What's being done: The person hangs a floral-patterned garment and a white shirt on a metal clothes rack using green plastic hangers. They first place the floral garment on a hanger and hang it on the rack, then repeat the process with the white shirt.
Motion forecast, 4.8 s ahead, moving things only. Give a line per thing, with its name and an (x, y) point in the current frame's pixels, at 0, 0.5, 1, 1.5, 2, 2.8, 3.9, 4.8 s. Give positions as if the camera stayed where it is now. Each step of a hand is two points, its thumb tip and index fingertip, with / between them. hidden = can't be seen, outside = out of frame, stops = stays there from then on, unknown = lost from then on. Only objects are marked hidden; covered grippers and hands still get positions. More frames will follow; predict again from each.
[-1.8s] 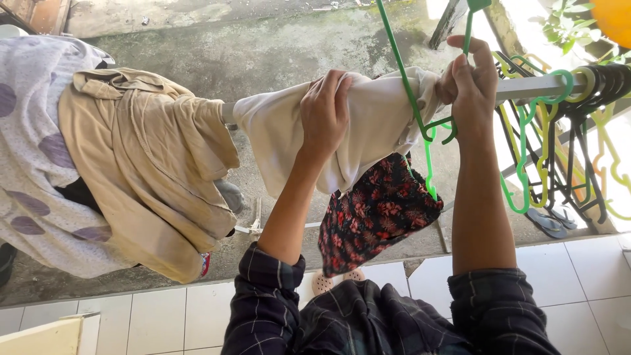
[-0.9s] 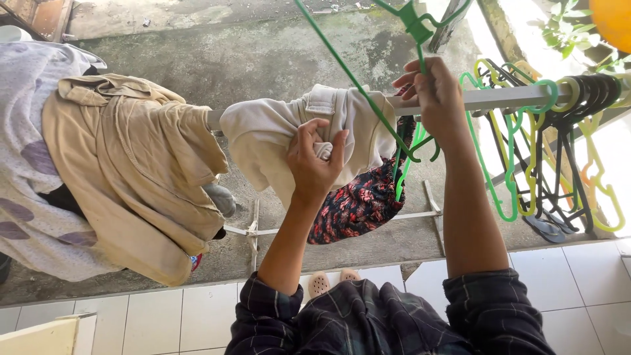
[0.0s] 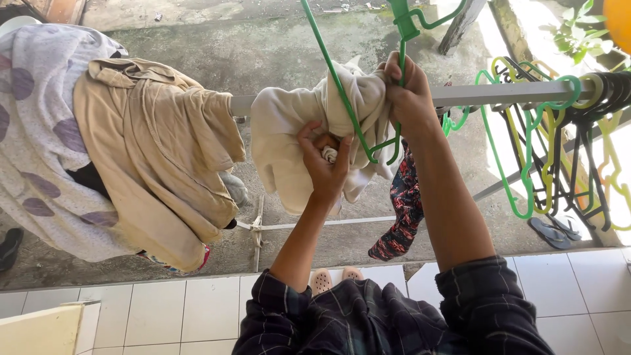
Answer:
white collared shirt: (317, 133) (329, 134) (342, 127) (335, 140) (329, 158) (329, 167) (327, 195) (345, 198)
green plastic hanger: (370, 59) (396, 70) (377, 78) (417, 79) (371, 102) (370, 155) (363, 167) (372, 166)
left hand: (349, 137)/(324, 126) (342, 143)/(336, 135) (371, 99)/(333, 55) (339, 135)/(324, 127) (362, 188)/(350, 181) (336, 174)/(343, 169) (311, 180)/(317, 178) (325, 180)/(327, 176)
right hand: (386, 99)/(398, 82) (395, 113)/(410, 98) (391, 126)/(401, 118) (403, 132)/(412, 116) (394, 152)/(384, 139) (381, 175)/(370, 172) (331, 243)/(358, 204) (383, 190)/(384, 197)

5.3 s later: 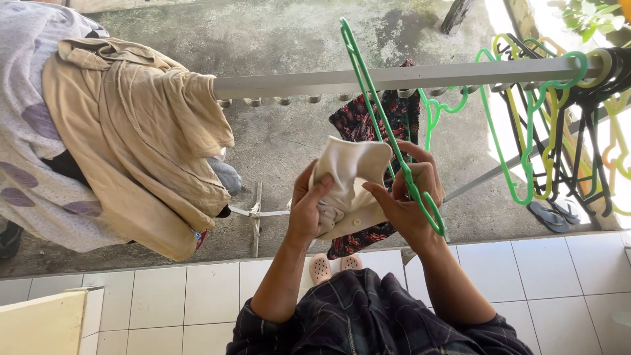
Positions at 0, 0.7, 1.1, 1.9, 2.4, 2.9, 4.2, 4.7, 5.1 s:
white collared shirt: (347, 185) (348, 188) (356, 186) (337, 187) (325, 189) (330, 187) (344, 199) (335, 216) (331, 220)
green plastic hanger: (386, 138) (370, 143) (400, 134) (428, 148) (360, 212) (344, 216) (394, 185) (405, 190) (412, 188)
left hand: (325, 181)/(328, 169) (334, 176)/(318, 161) (333, 191)/(312, 158) (306, 159)/(324, 158) (304, 161)/(312, 160) (313, 155)/(322, 156) (346, 199)/(335, 164) (301, 159)/(298, 157) (303, 164)/(294, 151)
right hand: (369, 179)/(397, 174) (377, 162)/(384, 161) (409, 152)/(415, 155) (445, 162)/(436, 156) (394, 196)/(372, 207) (371, 198)/(354, 211) (390, 173)/(413, 197) (408, 175)/(417, 198) (420, 173)/(423, 192)

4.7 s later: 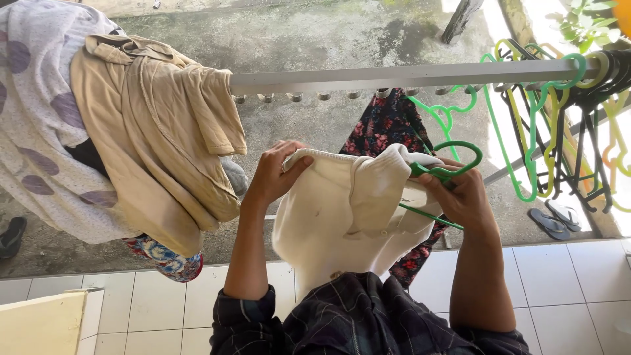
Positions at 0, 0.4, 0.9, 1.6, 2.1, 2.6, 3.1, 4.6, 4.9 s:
white collared shirt: (345, 212) (341, 216) (358, 208) (354, 191) (354, 186) (358, 192) (335, 188) (318, 181) (314, 181)
green plastic hanger: (414, 187) (421, 185) (413, 182) (390, 182) (377, 177) (388, 183) (380, 175) (348, 153) (343, 151)
left hand: (312, 157)/(309, 155) (314, 162)/(305, 149) (349, 162)/(349, 161) (357, 178)/(349, 163) (345, 167)/(333, 173) (354, 183)/(348, 172) (336, 163)/(335, 159) (301, 151)/(304, 138) (294, 151)/(297, 139)
right hand: (417, 172)/(426, 194) (430, 170)/(432, 189) (411, 169)/(419, 187) (403, 170)/(390, 170) (391, 163)/(374, 160) (402, 153)/(404, 117) (423, 162)/(406, 157) (411, 168)/(411, 161) (408, 168)/(414, 160)

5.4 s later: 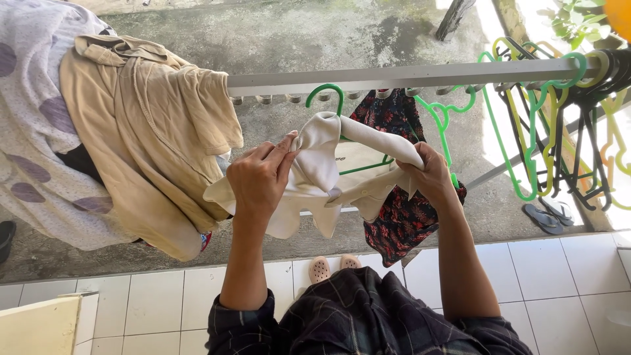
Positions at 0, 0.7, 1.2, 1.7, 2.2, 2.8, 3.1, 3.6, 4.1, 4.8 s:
white collared shirt: (315, 176) (322, 189) (319, 182) (335, 182) (339, 198) (341, 201) (337, 187) (343, 183) stops
green plastic hanger: (338, 145) (346, 158) (340, 158) (367, 166) (378, 179) (362, 173) (343, 163) (345, 165) (347, 165) (352, 168)
left hand: (296, 150)/(295, 137) (316, 167)/(314, 157) (303, 164)/(301, 158) (324, 167)/(324, 169) (331, 179)/(331, 181) (319, 174)/(316, 174) (304, 165)/(299, 166) (305, 167)/(304, 167) (305, 169)/(304, 165) (316, 172)/(318, 170)
right hand: (399, 162)/(405, 158) (447, 133)/(425, 155) (372, 170)/(373, 148) (385, 165)/(376, 150) (379, 154)/(373, 156) (432, 150)/(404, 149) (436, 160)/(413, 163) (429, 171)/(433, 170) (421, 165)/(412, 163) (409, 178)/(407, 167)

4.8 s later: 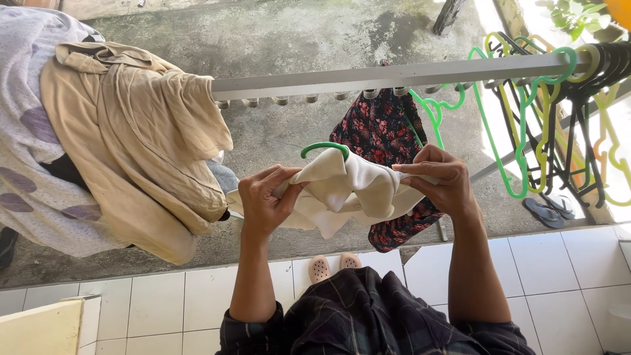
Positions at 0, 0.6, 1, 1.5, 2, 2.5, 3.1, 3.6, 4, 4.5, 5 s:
white collared shirt: (337, 189) (335, 190) (338, 193) (340, 196) (341, 197) (333, 199) (343, 198) (334, 203) (343, 204) (330, 200) (340, 198)
green plastic hanger: (342, 172) (340, 174) (348, 175) (364, 169) (355, 174) (333, 176) (352, 176) (356, 180) (359, 180) (336, 182) (329, 181)
left hand: (305, 177)/(307, 175) (310, 180)/(313, 178) (321, 181)/(321, 179) (311, 187)/(299, 167) (335, 182)/(328, 175) (322, 183)/(309, 179) (337, 183)/(327, 179) (345, 187)/(331, 184) (340, 191)/(335, 180) (317, 186)/(313, 183) (311, 185)/(309, 180)
right hand: (401, 180)/(399, 169) (385, 181)/(381, 174) (380, 179)/(376, 179) (399, 174)/(397, 174) (388, 178)/(385, 180) (385, 181)/(382, 180) (369, 195)/(381, 157) (371, 168)/(367, 172) (409, 176)/(390, 165) (408, 171)/(401, 185) (421, 170)/(416, 171)

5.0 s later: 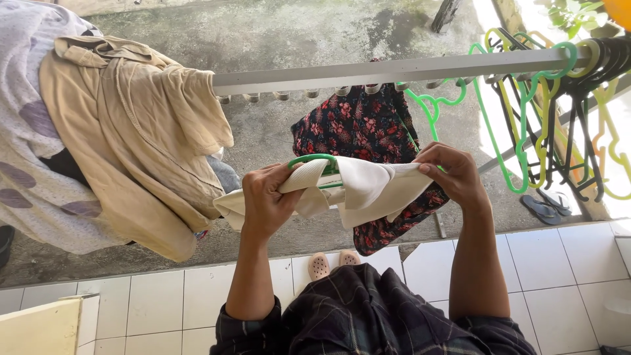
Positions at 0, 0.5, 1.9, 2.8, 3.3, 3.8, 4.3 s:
white collared shirt: (340, 192) (330, 197) (340, 199) (375, 183) (382, 175) (366, 185) (365, 192)
green plastic hanger: (329, 175) (322, 177) (361, 179) (453, 144) (479, 132) (431, 154) (426, 155)
left hand: (311, 178)/(309, 173) (305, 181)/(304, 174) (336, 186)/(334, 184) (288, 189)/(289, 178) (254, 179)/(258, 194) (314, 181)/(310, 165) (314, 176)/(312, 178)
right hand: (420, 164)/(415, 166) (425, 168)/(420, 171) (390, 182)/(388, 180) (464, 158)/(477, 168) (485, 150)/(505, 170) (446, 163)/(470, 181) (431, 165)/(436, 168)

